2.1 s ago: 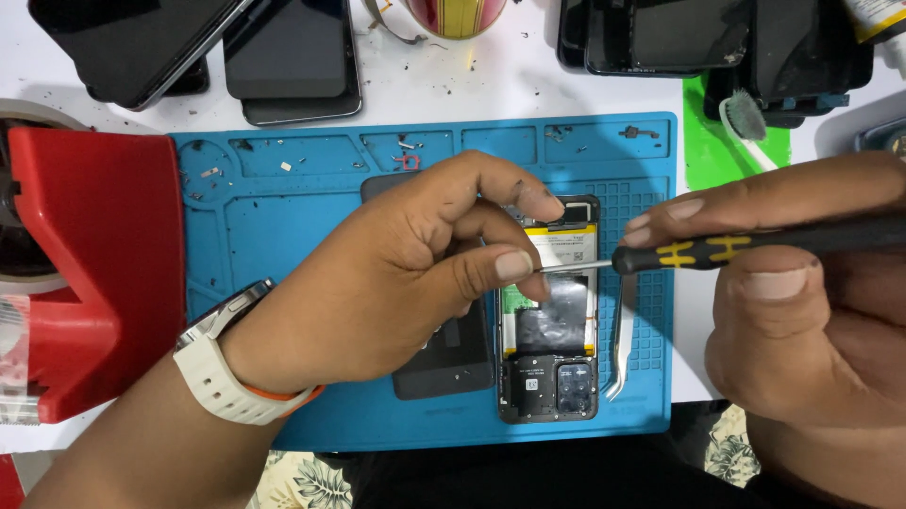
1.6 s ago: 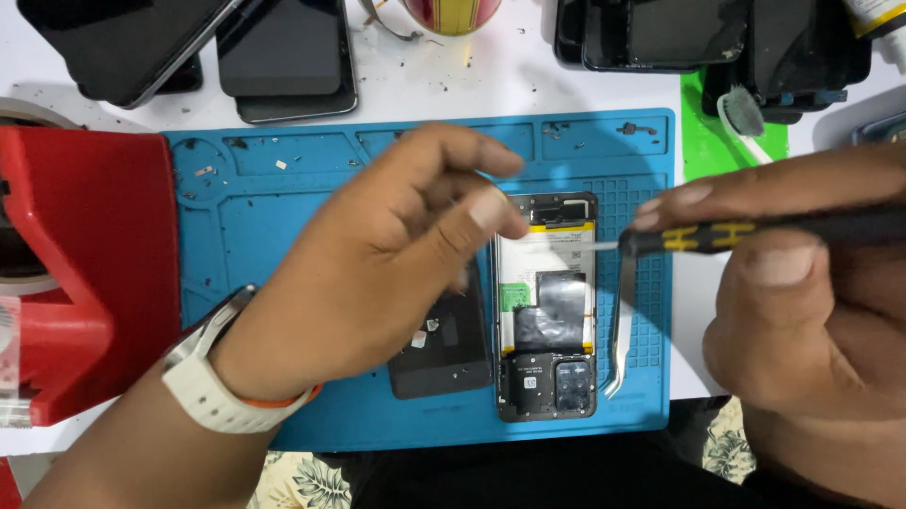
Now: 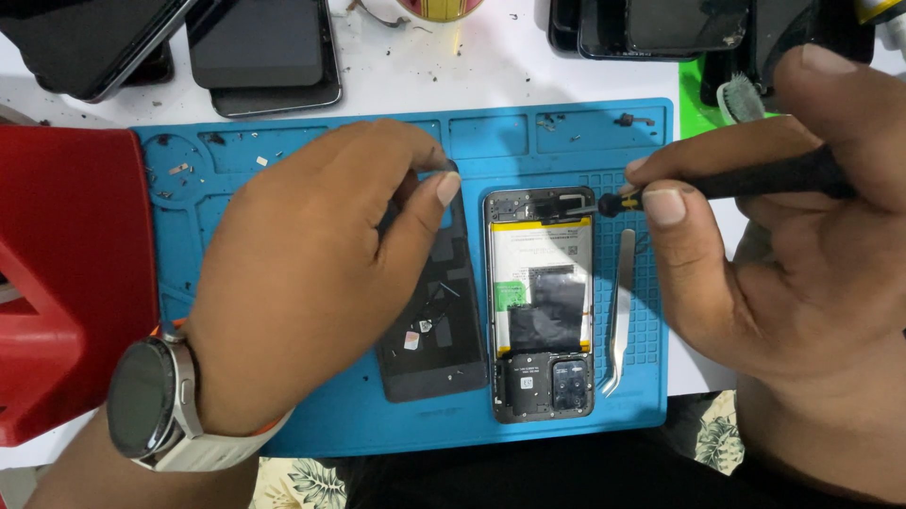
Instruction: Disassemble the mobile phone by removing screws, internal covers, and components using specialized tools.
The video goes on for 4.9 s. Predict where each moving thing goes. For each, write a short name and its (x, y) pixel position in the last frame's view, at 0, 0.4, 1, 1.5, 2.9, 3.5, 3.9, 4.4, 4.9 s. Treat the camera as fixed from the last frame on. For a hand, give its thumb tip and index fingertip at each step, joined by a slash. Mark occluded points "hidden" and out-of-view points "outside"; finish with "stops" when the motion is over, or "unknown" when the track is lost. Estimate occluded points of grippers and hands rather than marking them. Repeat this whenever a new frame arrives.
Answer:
black and yellow precision screwdriver: (701, 187) (701, 188) (702, 188) (700, 188) (700, 187) (669, 207) (661, 221) (662, 203) (657, 213)
left hand: (439, 187)/(433, 177) (444, 198)/(439, 187) (473, 239)/(472, 218) (517, 292)/(538, 223) (513, 292)/(536, 223) (476, 242)/(468, 223) (440, 259)/(409, 261) (434, 368)/(430, 384) (425, 364)/(440, 386)
right hand: (665, 192)/(791, 61) (665, 192)/(791, 61) (663, 192)/(791, 61) (658, 199)/(782, 66) (668, 189)/(791, 55) (667, 236)/(740, 107) (640, 239)/(613, 156) (654, 228)/(731, 94) (625, 238)/(616, 182)

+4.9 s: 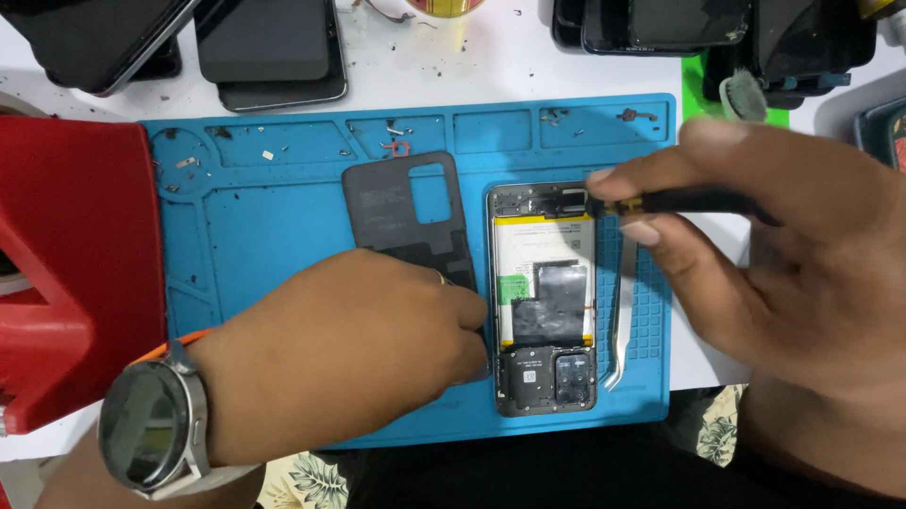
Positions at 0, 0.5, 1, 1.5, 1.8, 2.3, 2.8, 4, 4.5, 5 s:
black and yellow precision screwdriver: (665, 201) (670, 205) (679, 193) (663, 209) (672, 198) (670, 200) (669, 191) (737, 241) (733, 236) (727, 199)
left hand: (432, 355)/(447, 376) (417, 362)/(452, 382) (432, 349)/(431, 366) (424, 342)/(438, 367) (448, 407)/(445, 399) (426, 389)/(446, 406) (462, 181)/(476, 212) (506, 200)/(503, 262) (508, 206)/(504, 266) (469, 179)/(474, 208)
right hand: (634, 225)/(624, 171) (618, 238)/(666, 158) (671, 216)/(756, 74) (635, 236)/(616, 183) (631, 241)/(711, 112) (639, 230)/(709, 109) (644, 219)/(649, 157) (715, 236)/(674, 205) (714, 242)/(674, 205) (691, 196)/(660, 167)

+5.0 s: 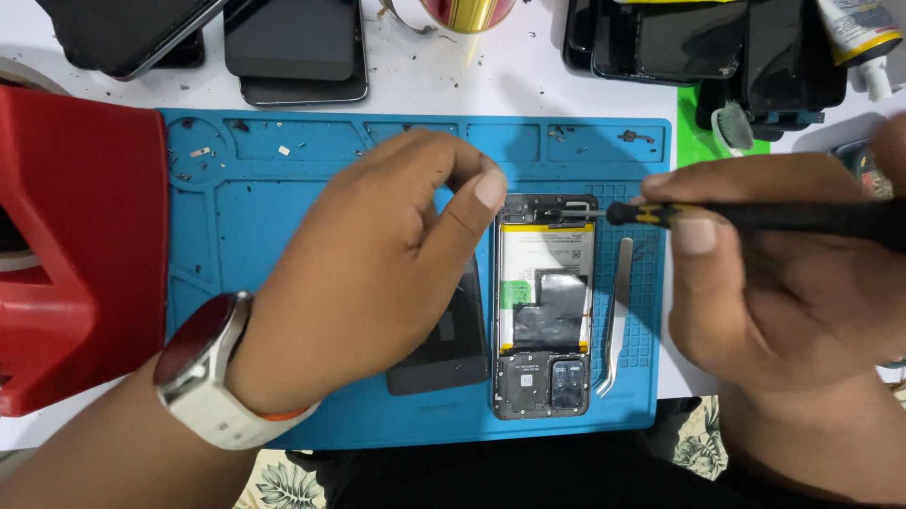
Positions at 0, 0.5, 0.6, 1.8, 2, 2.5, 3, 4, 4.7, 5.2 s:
black and yellow precision screwdriver: (722, 216) (680, 210) (679, 212) (681, 215) (712, 219) (720, 228) (721, 232) (689, 203) (665, 205) (636, 228)
left hand: (493, 183)/(490, 212) (456, 175)/(432, 193) (454, 177)/(431, 195) (488, 254)/(479, 227) (490, 258)/(502, 214) (525, 262)/(524, 259) (524, 262)/(518, 258) (430, 351)/(429, 377) (426, 348)/(442, 377) (424, 343)/(447, 370)
right hand: (691, 211)/(661, 185) (653, 210)/(783, 114) (653, 210)/(783, 114) (649, 226)/(792, 117) (676, 225)/(661, 189) (704, 235)/(668, 216) (701, 230)/(680, 211) (664, 202)/(814, 93) (644, 213)/(771, 110) (618, 251)/(608, 203)

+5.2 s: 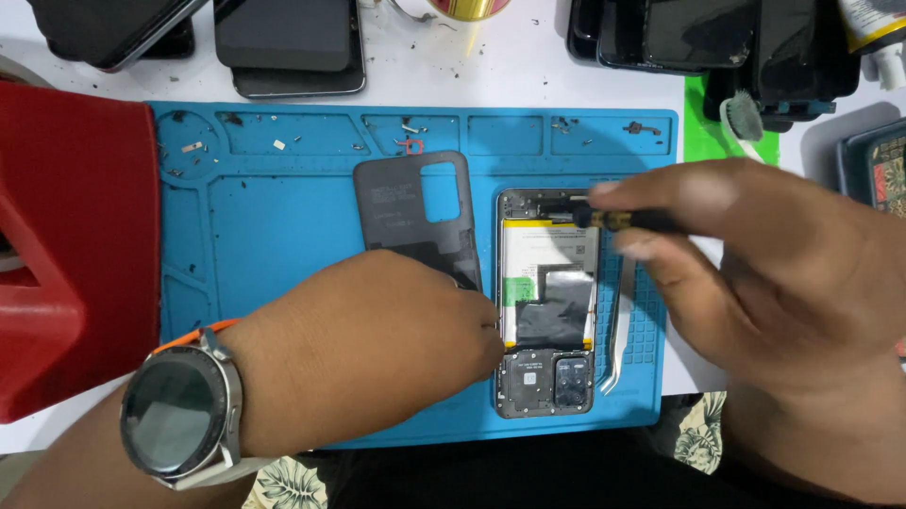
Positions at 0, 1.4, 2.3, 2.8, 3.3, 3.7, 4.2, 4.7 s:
black and yellow precision screwdriver: (647, 221) (668, 196) (654, 217) (655, 217) (761, 162) (779, 233) (758, 242) (765, 237)
left hand: (427, 340)/(451, 367) (431, 257)/(477, 235) (422, 253)/(485, 221) (490, 204)/(527, 177) (519, 200)/(538, 164) (524, 194)/(524, 164) (532, 208)/(535, 180) (531, 208)/(538, 184)
right hand: (628, 245)/(617, 195) (669, 221)/(766, 93) (610, 244)/(679, 183) (623, 246)/(693, 164) (735, 155)/(703, 141) (768, 235)/(726, 195) (729, 235)/(698, 223) (747, 227)/(701, 219)

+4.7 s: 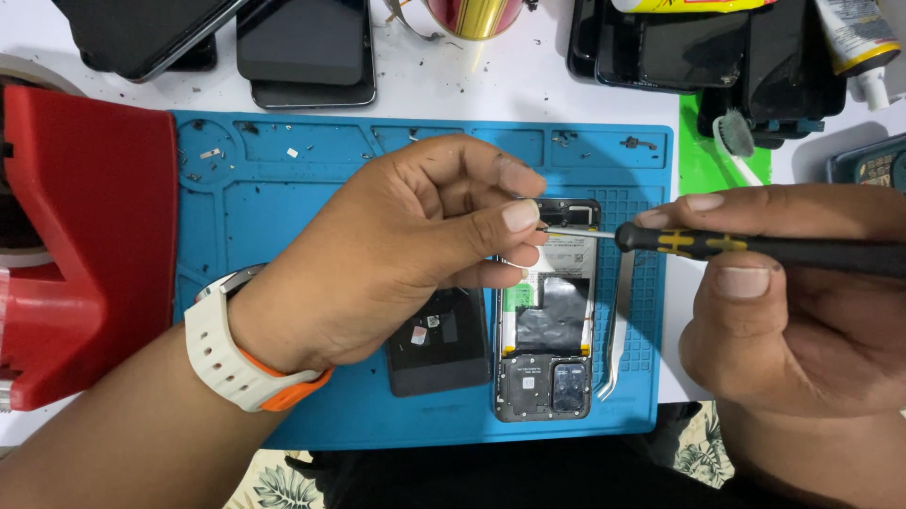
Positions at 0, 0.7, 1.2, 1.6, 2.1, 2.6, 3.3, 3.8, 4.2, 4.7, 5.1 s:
black and yellow precision screwdriver: (750, 247) (746, 241) (679, 215) (659, 214) (643, 220) (619, 237) (578, 228) (595, 209) (601, 211) (605, 209) (591, 226)
left hand: (531, 216)/(538, 194) (532, 216)/(543, 194) (461, 185)/(463, 171) (445, 180)/(441, 168) (443, 186)/(439, 179) (402, 349)/(372, 375) (350, 350)/(351, 370) (352, 347)/(360, 373) (423, 357)/(396, 365) (386, 276)/(416, 274) (402, 255)/(451, 239)
right hand: (732, 237)/(692, 230) (732, 232)/(695, 215) (646, 224)/(821, 132) (638, 219)/(769, 154) (613, 225)/(723, 149) (597, 255)/(687, 178) (537, 253)/(593, 195) (576, 231)/(641, 126) (568, 229)/(632, 147) (611, 224)/(668, 132) (555, 247)/(601, 193)

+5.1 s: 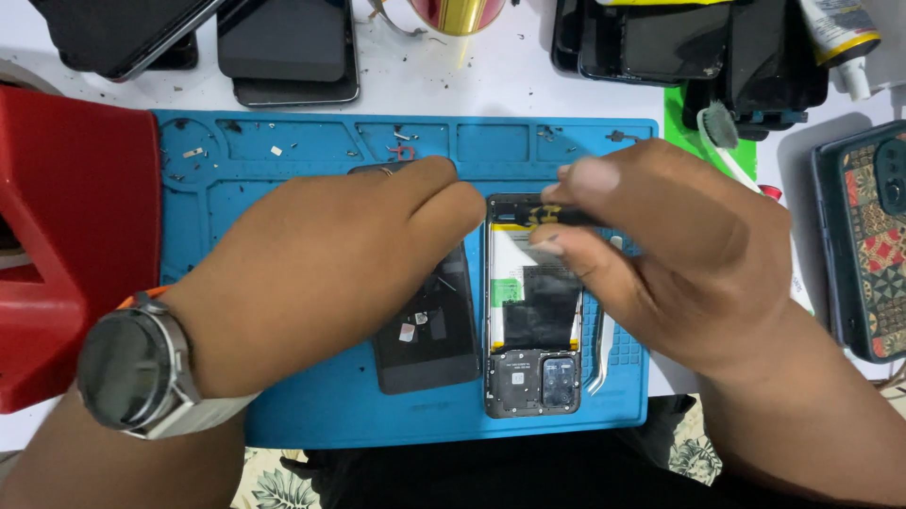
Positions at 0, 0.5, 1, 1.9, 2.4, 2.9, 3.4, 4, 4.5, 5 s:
black and yellow precision screwdriver: (571, 216) (581, 206) (585, 201) (570, 211) (717, 120) (723, 111) (789, 151) (816, 150) (814, 221) (802, 238)
left hand: (387, 250)/(435, 234) (417, 255)/(454, 229) (427, 249)/(456, 223) (414, 207)/(452, 201) (408, 206)/(450, 205) (430, 191)/(480, 180) (447, 203)/(491, 179) (472, 215)/(502, 201) (552, 247)/(556, 206) (552, 247)/(557, 212)
right hand: (537, 239)/(578, 182) (559, 234)/(609, 154) (587, 214)/(620, 129) (547, 226)/(578, 183) (670, 139)/(832, 28) (750, 77)/(686, 99) (805, 117)/(721, 129) (814, 157)/outside (823, 214)/outside (811, 246)/outside

